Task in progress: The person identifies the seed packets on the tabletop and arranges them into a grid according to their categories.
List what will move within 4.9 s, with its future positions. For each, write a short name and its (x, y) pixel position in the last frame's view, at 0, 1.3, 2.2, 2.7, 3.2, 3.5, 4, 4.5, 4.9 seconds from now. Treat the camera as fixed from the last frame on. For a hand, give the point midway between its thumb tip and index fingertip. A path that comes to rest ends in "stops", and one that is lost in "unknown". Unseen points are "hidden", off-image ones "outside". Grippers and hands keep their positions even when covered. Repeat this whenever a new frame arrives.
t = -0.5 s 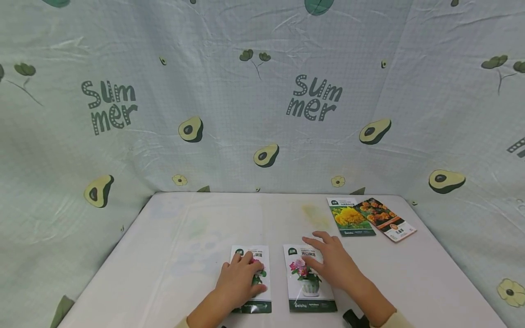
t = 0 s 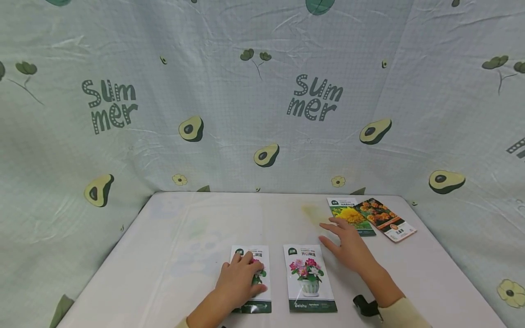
right hand: (317, 232) (337, 213) (337, 212) (335, 214) stops

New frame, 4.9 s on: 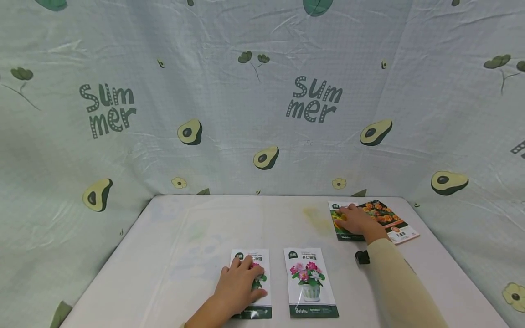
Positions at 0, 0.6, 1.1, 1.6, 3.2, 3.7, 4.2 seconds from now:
yellow marigold seed packet: (349, 220) (349, 221) (349, 220) (347, 221) (329, 221) (322, 221) (315, 220)
right hand: (333, 216) (332, 216) (332, 217) (330, 217) (313, 218) (306, 218) (300, 217)

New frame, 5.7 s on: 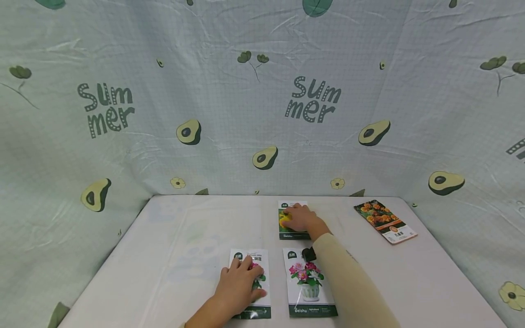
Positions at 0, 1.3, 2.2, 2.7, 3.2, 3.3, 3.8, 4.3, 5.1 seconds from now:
yellow marigold seed packet: (294, 220) (279, 221) (272, 222) (267, 222) (264, 223) (262, 223) (258, 222) (255, 222) (253, 222)
right hand: (279, 218) (263, 220) (257, 220) (252, 221) (249, 220) (248, 220) (244, 220) (241, 221) (238, 221)

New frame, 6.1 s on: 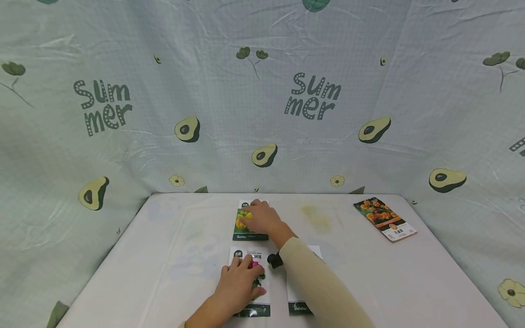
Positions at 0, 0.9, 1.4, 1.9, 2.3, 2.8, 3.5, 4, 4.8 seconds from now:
right hand: (238, 214) (271, 209) (300, 217) (323, 219) (345, 217) (364, 215) (375, 213) (376, 213) (371, 213)

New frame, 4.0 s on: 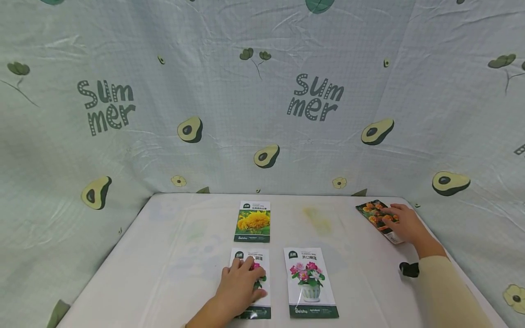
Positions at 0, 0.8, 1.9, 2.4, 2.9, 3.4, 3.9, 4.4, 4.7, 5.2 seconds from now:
orange flower seed packet: (388, 221) (386, 221) (384, 222) (382, 223) (380, 224) (380, 225) (378, 225) (377, 225) (376, 225) (372, 225)
right hand: (379, 216) (374, 216) (370, 218) (368, 219) (367, 219) (366, 220) (363, 221) (362, 221) (361, 221) (358, 221)

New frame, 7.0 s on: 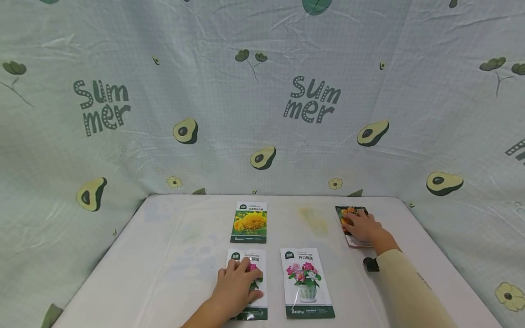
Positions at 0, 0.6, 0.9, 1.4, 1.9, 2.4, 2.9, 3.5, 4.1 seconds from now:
orange flower seed packet: (358, 226) (349, 225) (344, 224) (338, 224) (332, 223) (327, 223) (324, 222) (319, 222) (313, 223)
right hand: (342, 221) (334, 221) (329, 220) (322, 219) (317, 218) (312, 218) (309, 218) (303, 218) (298, 217)

